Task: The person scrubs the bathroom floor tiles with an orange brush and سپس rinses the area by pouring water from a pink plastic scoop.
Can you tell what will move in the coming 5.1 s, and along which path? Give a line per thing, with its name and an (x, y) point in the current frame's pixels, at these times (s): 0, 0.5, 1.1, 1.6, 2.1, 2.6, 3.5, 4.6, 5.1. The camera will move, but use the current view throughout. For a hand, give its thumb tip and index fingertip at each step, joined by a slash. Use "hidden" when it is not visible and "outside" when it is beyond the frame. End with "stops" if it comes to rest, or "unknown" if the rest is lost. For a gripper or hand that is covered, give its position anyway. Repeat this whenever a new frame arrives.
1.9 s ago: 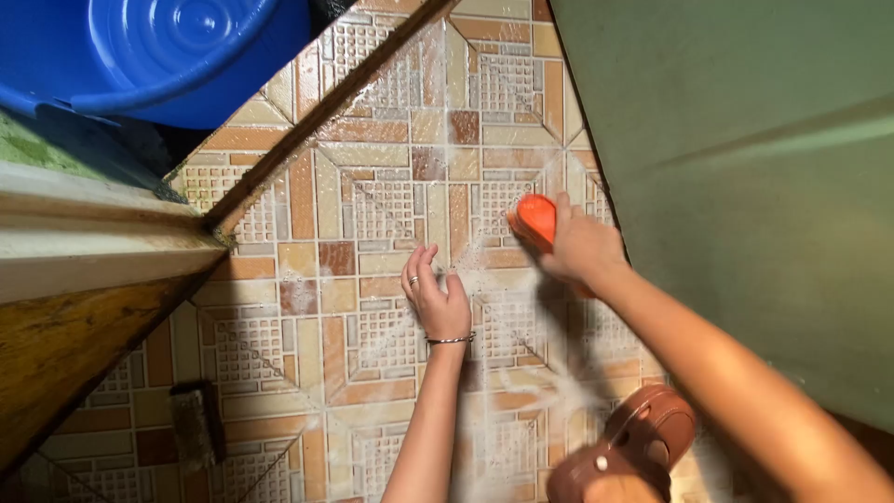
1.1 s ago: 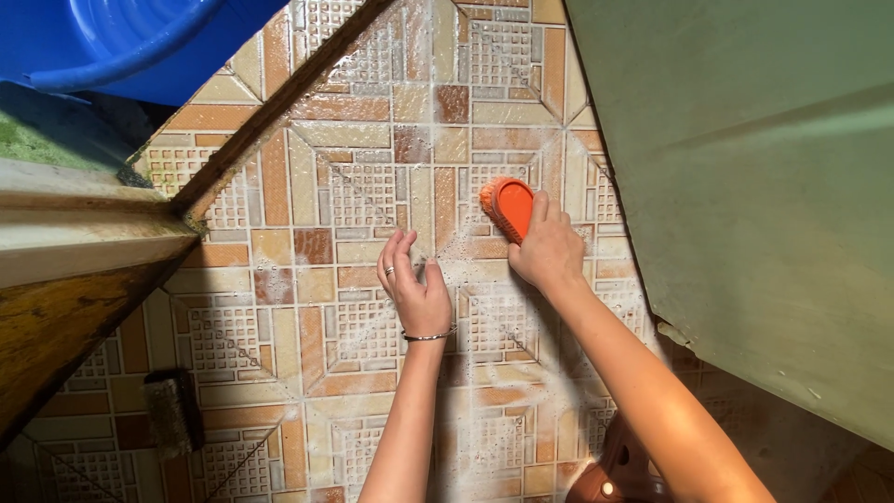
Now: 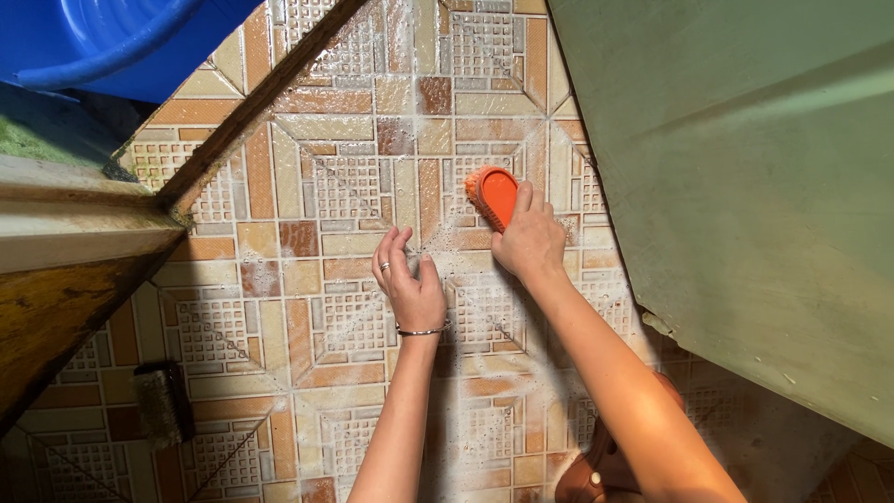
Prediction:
orange scrub brush: (499, 203) (534, 205) (529, 304) (509, 265) (573, 180) (605, 228) (553, 196) (447, 327) (449, 341)
left hand: (426, 259)/(410, 233) (412, 253)/(395, 226) (433, 250)/(418, 218) (460, 264)/(450, 233) (469, 270)/(459, 239) (468, 265)/(457, 234) (443, 254)/(429, 225) (406, 259)/(388, 231) (407, 259)/(388, 232)
right hand: (502, 237)/(531, 184) (525, 243)/(554, 201) (534, 330)/(558, 290) (510, 284)/(540, 250) (549, 203)/(600, 177) (580, 241)/(631, 235) (538, 219)/(576, 197) (442, 342)/(446, 291) (442, 357)/(452, 308)

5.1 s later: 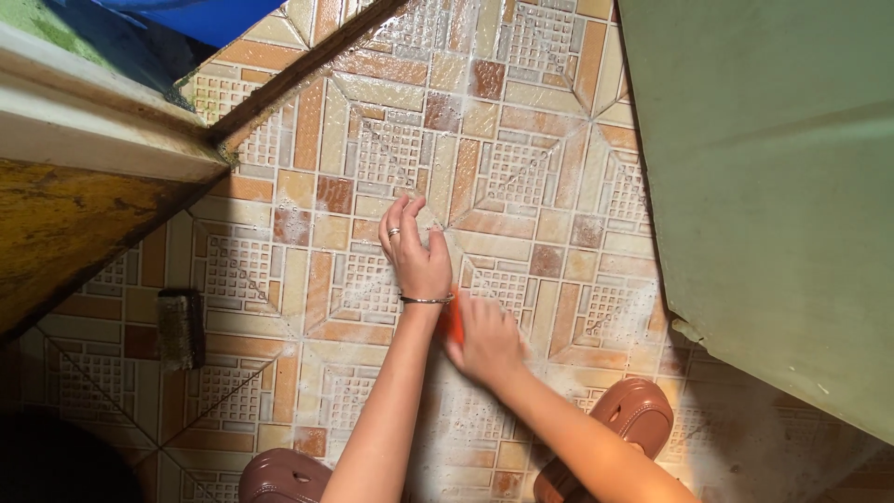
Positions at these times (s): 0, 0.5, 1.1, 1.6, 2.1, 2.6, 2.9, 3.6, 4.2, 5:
orange scrub brush: (458, 319) (461, 321) (473, 331) (481, 337) (410, 311) (334, 297) (402, 132) (269, 144) (275, 137) (268, 150)
dark rectangular scrub brush: (179, 330) (179, 330) (179, 330) (179, 330) (179, 330) (179, 330) (235, 298) (250, 308) stops
left hand: (434, 231)/(422, 202) (441, 236)/(433, 208) (449, 235)/(441, 206) (462, 239)/(454, 208) (365, 237)/(341, 212) (228, 311)/(163, 310) (274, 298)/(234, 288) (310, 254)/(255, 241) (337, 249)/(257, 212) (321, 246)/(247, 201)
right hand: (449, 333)/(467, 288) (459, 313)/(470, 273) (471, 352)/(486, 307) (481, 358)/(494, 312) (413, 311)/(419, 265) (339, 323)/(344, 272) (395, 149)/(421, 89) (276, 174)/(254, 107) (293, 162)/(261, 102) (283, 175)/(265, 112)

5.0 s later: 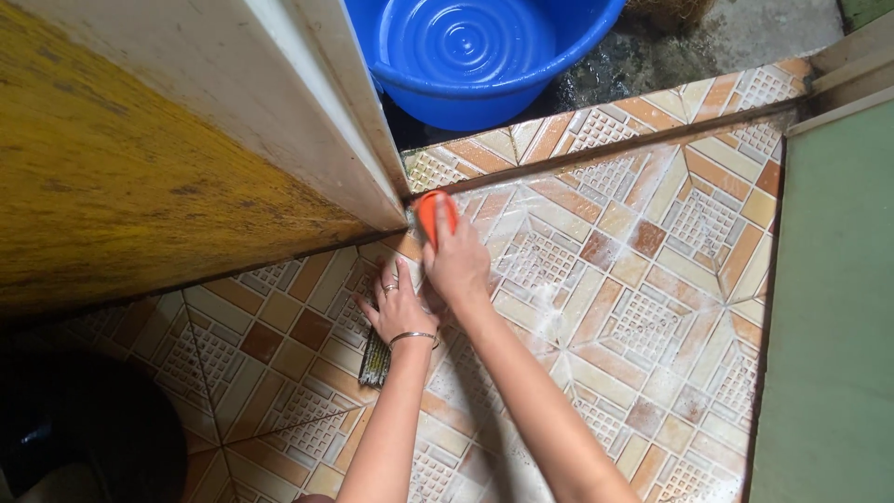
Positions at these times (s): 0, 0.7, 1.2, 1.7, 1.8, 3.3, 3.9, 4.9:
orange scrub brush: (439, 222) (424, 147) (441, 208) (438, 195) (428, 155) (442, 192) (426, 157) (437, 193)
left hand: (436, 314)/(398, 254) (439, 320)/(400, 258) (448, 324)/(401, 259) stops
right hand: (438, 245)/(454, 195) (419, 167)/(420, 112) (437, 226)/(430, 174) (438, 216)/(429, 163) (427, 180)/(420, 125) (442, 202)/(424, 159) (433, 164)/(414, 123) (437, 223)/(427, 165)

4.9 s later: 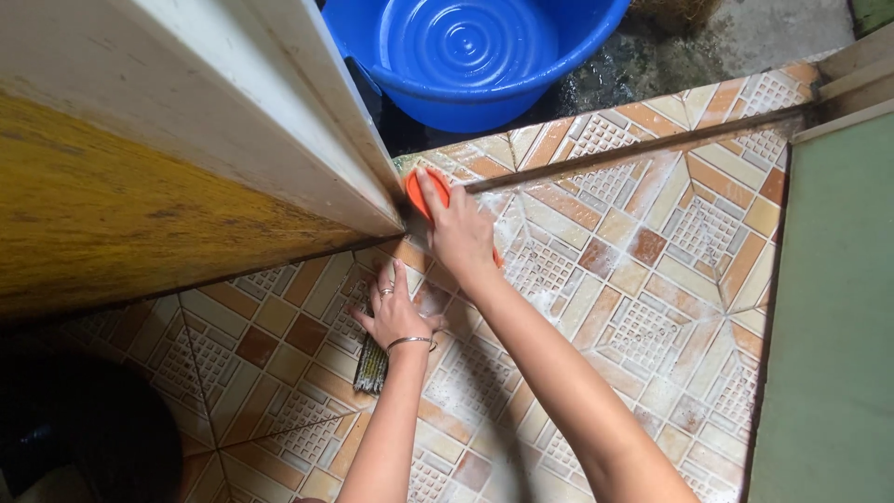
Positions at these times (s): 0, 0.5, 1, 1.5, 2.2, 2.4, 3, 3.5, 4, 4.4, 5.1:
orange scrub brush: (433, 197) (593, 144) (525, 157) (473, 167) (441, 177) (595, 135) (613, 157) (504, 201) (471, 212) (540, 193) (717, 145)
left hand: (444, 328)/(398, 262) (449, 327)/(396, 259) (448, 326)/(397, 259) (450, 326)/(399, 259) (449, 325)/(401, 257) (450, 329)/(397, 261) (450, 325)/(400, 257) (448, 326)/(400, 258) (429, 301)/(401, 250) (452, 325)/(400, 254) (551, 324)/(515, 251)
right hand: (434, 227)/(422, 170) (572, 170)/(602, 118) (510, 185)/(542, 129) (473, 201)/(474, 139) (446, 212)/(437, 152) (586, 158)/(618, 103) (595, 178)/(643, 128) (492, 198)/(546, 177) (451, 221)/(504, 178) (532, 217)/(553, 159) (696, 146)/(764, 124)

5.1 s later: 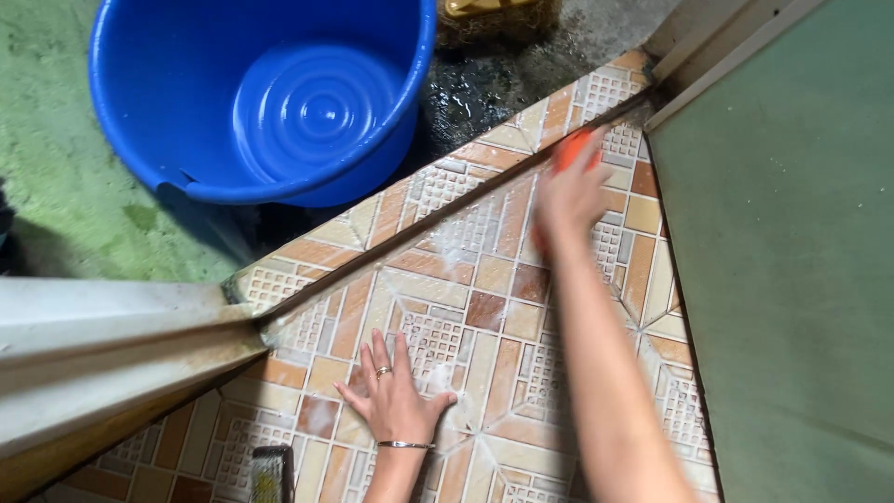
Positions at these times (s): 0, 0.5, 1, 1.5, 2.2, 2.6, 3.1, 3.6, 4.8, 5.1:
orange scrub brush: (571, 163) (529, 186) (464, 230) (521, 173) (590, 119) (542, 177) (335, 357) (395, 403) (341, 344) (288, 438)
dark rectangular scrub brush: (271, 476) (271, 476) (271, 476) (271, 476) (271, 476) (271, 476) (271, 476) (271, 476) (268, 487) outside
left hand: (455, 401)/(397, 331) (491, 368)/(432, 295) (474, 381)/(411, 316) (457, 380)/(388, 316) (480, 361)/(415, 302) (423, 401)/(359, 352) (368, 448)/(292, 398) (357, 458)/(281, 412) (288, 502)/(248, 488) outside
right hand: (552, 169)/(607, 132) (516, 191)/(557, 149) (454, 257)/(476, 203) (521, 206)/(520, 146) (581, 136)/(610, 84) (524, 196)/(556, 152) (345, 379)/(316, 338) (410, 429)/(376, 390) (339, 377)/(327, 327) (300, 457)/(268, 420)

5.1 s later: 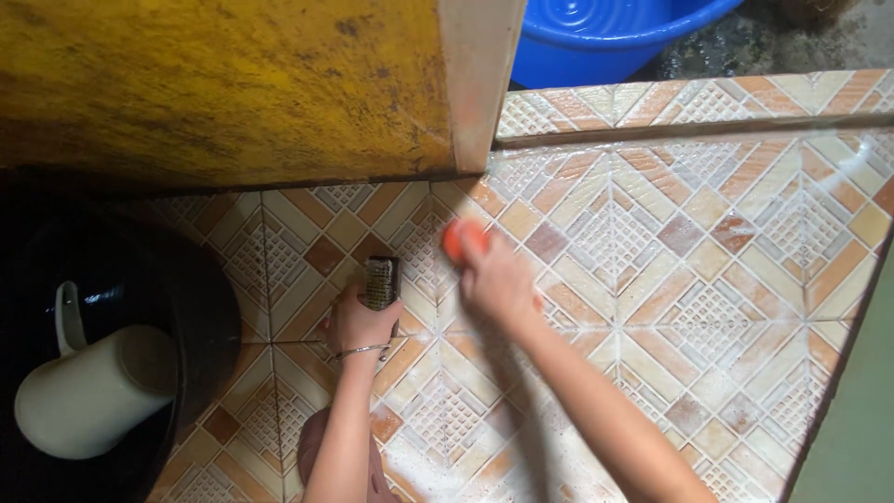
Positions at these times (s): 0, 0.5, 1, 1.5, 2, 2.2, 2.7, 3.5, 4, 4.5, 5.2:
orange scrub brush: (472, 247) (433, 202) (416, 265) (428, 219) (401, 212) (348, 281) (388, 212) (324, 325) (316, 327) (315, 339) (397, 228)
dark rectangular scrub brush: (380, 286) (350, 298) (350, 311) (353, 316) (335, 343) (334, 348) (338, 344) (319, 386) (317, 398) (324, 384) (334, 407)
left hand: (402, 304)/(376, 297) (370, 314)/(343, 307) (367, 326)/(339, 315) (368, 331)/(338, 321) (349, 359)/(320, 350) (347, 364)/(317, 359) (347, 362)/(319, 353) (331, 398)/(301, 396) (313, 375)/(288, 354) (307, 385)/(287, 370) (296, 383)/(279, 368)
right hand: (471, 267)/(467, 224) (425, 230)/(423, 189) (429, 283)/(415, 242) (422, 235)/(424, 203) (389, 231)/(396, 192) (359, 304)/(333, 267) (392, 222)/(380, 181) (333, 338)/(315, 310) (329, 339)/(300, 308) (333, 349)/(309, 325) (387, 239)/(399, 209)

